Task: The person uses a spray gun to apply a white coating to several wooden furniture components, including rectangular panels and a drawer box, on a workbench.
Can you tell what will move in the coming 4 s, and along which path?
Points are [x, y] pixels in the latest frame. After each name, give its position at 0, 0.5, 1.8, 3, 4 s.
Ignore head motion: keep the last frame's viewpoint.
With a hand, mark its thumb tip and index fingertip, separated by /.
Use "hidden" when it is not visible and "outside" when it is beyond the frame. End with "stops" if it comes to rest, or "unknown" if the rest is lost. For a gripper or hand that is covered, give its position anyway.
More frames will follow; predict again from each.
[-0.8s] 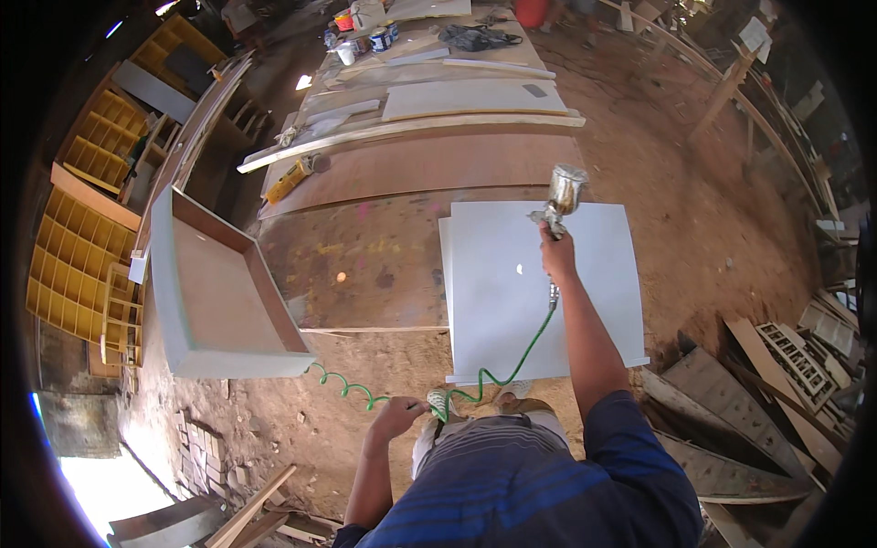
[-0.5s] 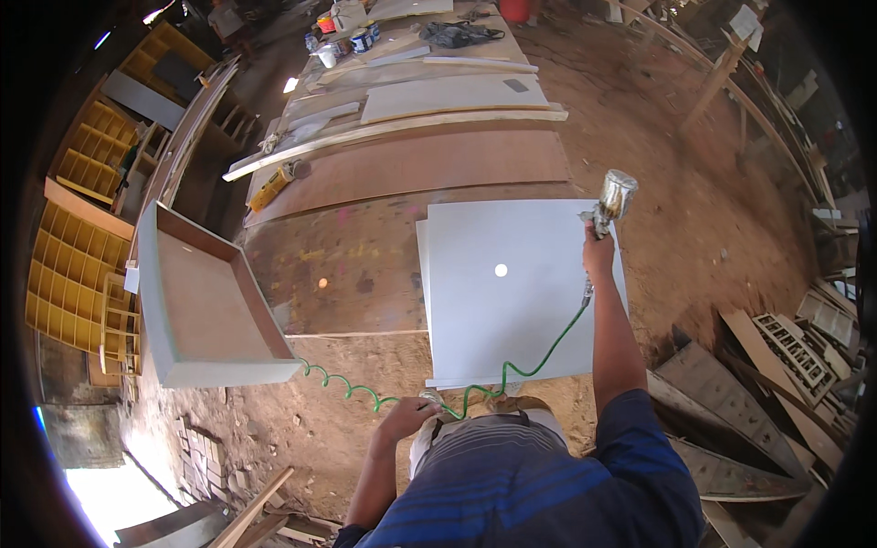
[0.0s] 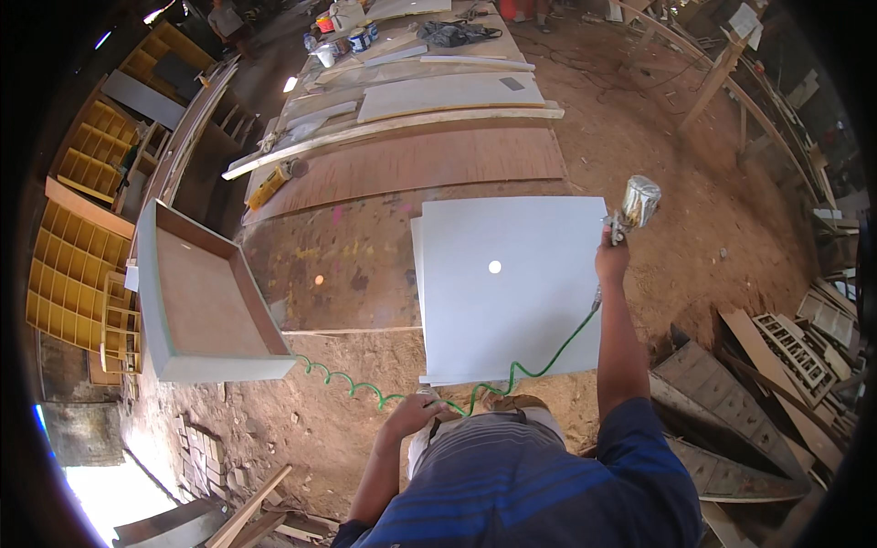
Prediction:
metal spray gun with paint cup: [629, 214] [492, 237] [364, 293] [356, 277] [377, 341]
green coiled air hose: [459, 406] [408, 420] [337, 390] [312, 345] [200, 322]
left hand: [444, 406]/[441, 407] [398, 420]/[398, 419] [366, 438]/[362, 426] [334, 395]/[338, 385] [348, 406]/[349, 396]
right hand: [605, 226]/[610, 230] [476, 266]/[479, 273] [346, 329]/[357, 319] [328, 303]/[337, 299] [351, 367]/[354, 364]

